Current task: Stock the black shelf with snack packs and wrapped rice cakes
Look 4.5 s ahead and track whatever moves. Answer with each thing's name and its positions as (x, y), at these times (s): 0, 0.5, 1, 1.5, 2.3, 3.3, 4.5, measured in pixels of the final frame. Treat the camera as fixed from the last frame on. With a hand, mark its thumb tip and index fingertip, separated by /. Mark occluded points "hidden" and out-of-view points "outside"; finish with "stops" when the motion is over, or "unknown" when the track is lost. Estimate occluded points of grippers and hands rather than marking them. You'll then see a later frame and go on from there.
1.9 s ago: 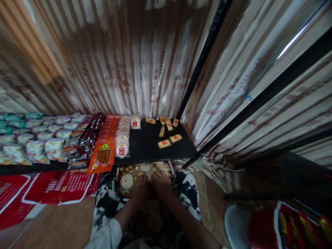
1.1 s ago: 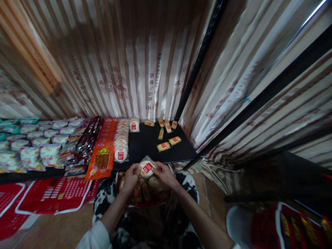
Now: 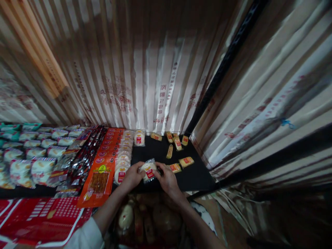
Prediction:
wrapped round rice cake with red label: (148, 171) (143, 146) (140, 139) stops
wrapped round rice cake with red label: hidden hidden hidden hidden hidden (158, 221) (153, 181)
left hand: (144, 172)/(147, 166) (144, 155)/(144, 147) (143, 150)/(143, 145) (143, 151)/(142, 146) (152, 213)/(157, 209) (151, 224)/(152, 211) (142, 187)/(144, 176)
right hand: (155, 171)/(155, 164) (146, 148)/(147, 150) (143, 142)/(144, 142) (142, 144)/(145, 141) (160, 204)/(155, 202) (165, 214)/(161, 215) (159, 178)/(158, 175)

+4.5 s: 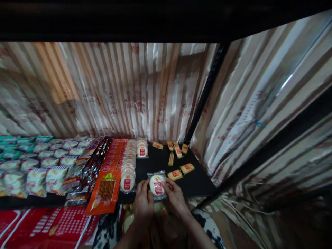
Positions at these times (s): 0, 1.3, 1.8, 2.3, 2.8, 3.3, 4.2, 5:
wrapped round rice cake with red label: (157, 185) (143, 155) stops
wrapped round rice cake with red label: hidden hidden hidden hidden hidden hidden (155, 209) (144, 165)
left hand: (148, 191)/(149, 181) (146, 167)/(146, 159) (145, 164)/(144, 158) (147, 169)/(148, 162) (161, 229)/(167, 224) (156, 243)/(161, 237) (147, 211)/(149, 206) (147, 174)/(145, 168)
right hand: (163, 181)/(161, 180) (146, 156)/(147, 156) (146, 155)/(148, 154) (149, 157)/(151, 154) (168, 222)/(165, 218) (169, 238)/(167, 229) (161, 210)/(159, 209) (148, 165)/(147, 165)

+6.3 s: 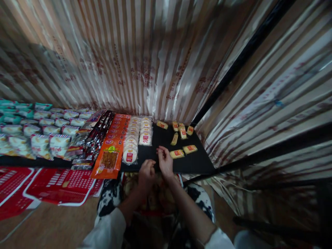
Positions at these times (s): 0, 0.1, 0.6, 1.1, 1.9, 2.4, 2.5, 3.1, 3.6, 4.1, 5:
wrapped round rice cake with red label: hidden hidden (153, 182) (153, 182) (151, 182) (150, 182) (151, 184) (156, 173) (150, 155) (145, 144) (145, 143)
left hand: (151, 168)/(156, 164) (152, 187)/(158, 186) (139, 214)/(144, 206) (139, 225)/(144, 214) (139, 198)/(142, 197) (145, 191)/(144, 181) (147, 190)/(147, 182) (151, 178)/(151, 170) (144, 165)/(144, 153) (148, 159)/(147, 148) (151, 168)/(156, 161)
right hand: (160, 151)/(158, 149) (162, 167)/(159, 166) (159, 214)/(156, 210) (160, 221)/(156, 218) (147, 182)/(144, 177) (159, 184)/(155, 180) (161, 185)/(156, 182) (164, 180)/(162, 176) (155, 157)/(154, 156) (151, 146)/(150, 145) (158, 158)/(154, 156)

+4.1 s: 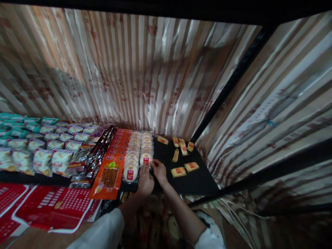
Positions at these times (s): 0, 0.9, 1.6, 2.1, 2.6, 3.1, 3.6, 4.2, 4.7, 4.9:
wrapped round rice cake with red label: (153, 206) (153, 206) (153, 206) (155, 221) (147, 214) (156, 200) (154, 206) (151, 170) (148, 165) (147, 166)
left hand: (149, 177)/(148, 165) (152, 188)/(157, 179) (148, 227)/(153, 220) (147, 226)/(150, 212) (141, 214)/(144, 205) (153, 219)/(150, 210) (151, 210)/(151, 206) (151, 194)/(150, 179) (148, 186)/(148, 173) (147, 186)/(147, 173)
right hand: (151, 162)/(150, 162) (158, 177)/(155, 173) (159, 213)/(154, 208) (154, 225)/(148, 218) (158, 215)/(155, 211) (162, 212)/(161, 211) (163, 206)/(164, 196) (155, 171)/(155, 172) (152, 167)/(153, 166) (151, 169)/(153, 164)

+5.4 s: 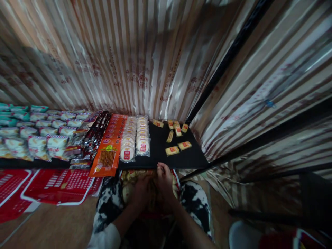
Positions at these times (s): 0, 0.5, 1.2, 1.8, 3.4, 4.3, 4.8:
left hand: (147, 183)/(153, 178) (155, 198)/(159, 199) (146, 178)/(148, 169) (143, 183)/(145, 174) (138, 175)/(139, 173) (137, 190)/(135, 181) (133, 184)/(134, 181)
right hand: (160, 167)/(158, 164) (161, 176)/(161, 169) (157, 175)/(157, 174) (150, 184)/(149, 173) (143, 174)/(140, 170) (146, 199)/(145, 187) (147, 193)/(146, 184)

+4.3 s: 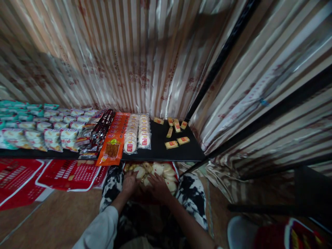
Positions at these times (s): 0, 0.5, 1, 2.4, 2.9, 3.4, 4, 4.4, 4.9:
wrapped round rice cake with red label: (139, 172) (135, 174) (144, 170) (147, 168) (148, 153) (145, 145) (145, 144) (145, 143) (145, 141)
left hand: (139, 179)/(138, 173) (135, 174)/(137, 172) (136, 171)/(140, 169) (141, 171)/(143, 169) (143, 159)/(143, 149) (144, 160)/(146, 151) (145, 157)/(146, 149) (145, 155)/(146, 147) (145, 154)/(146, 147)
right hand: (147, 187)/(147, 177) (148, 182)/(148, 175) (151, 175)/(150, 167) (152, 169)/(155, 162) (150, 151)/(152, 150) (148, 145)/(150, 143) (149, 145)/(150, 141) (148, 143)/(151, 140) (150, 144)/(152, 143)

